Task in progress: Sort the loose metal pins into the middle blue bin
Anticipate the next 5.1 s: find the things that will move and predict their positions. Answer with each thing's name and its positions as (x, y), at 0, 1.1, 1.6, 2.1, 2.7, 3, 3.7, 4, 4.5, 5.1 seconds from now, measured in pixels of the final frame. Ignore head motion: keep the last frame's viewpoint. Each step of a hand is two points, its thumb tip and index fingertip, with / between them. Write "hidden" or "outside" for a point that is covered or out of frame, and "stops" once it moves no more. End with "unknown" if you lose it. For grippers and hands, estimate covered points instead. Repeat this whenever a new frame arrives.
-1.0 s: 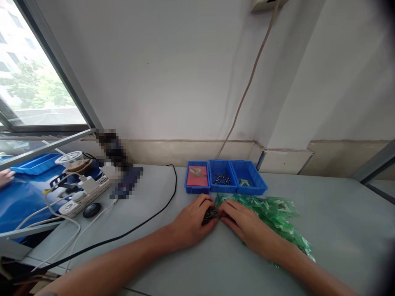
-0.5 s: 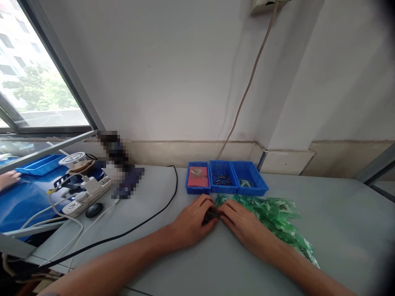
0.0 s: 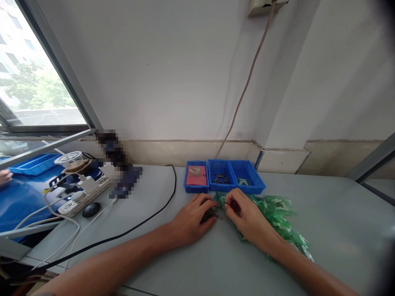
thin metal pin: (225, 204) (227, 193) (227, 197) (232, 192) (231, 194) (231, 193) (231, 189) (226, 192) (225, 196) (230, 190)
left hand: (214, 219)/(219, 209) (213, 218)/(218, 215) (215, 219)/(219, 214) (215, 219)/(219, 213) (218, 226)/(228, 220) (218, 226)/(226, 222) (217, 221)/(218, 220) (219, 227)/(217, 218) (215, 221)/(214, 214) (217, 223)/(221, 209)
right hand: (228, 204)/(230, 207) (228, 195)/(235, 201) (228, 197)/(233, 200) (233, 190)/(229, 194) (229, 194)/(235, 199) (229, 193)/(233, 198) (233, 191)/(229, 194) (228, 195)/(226, 201) (225, 199)/(228, 200) (232, 191)/(230, 195)

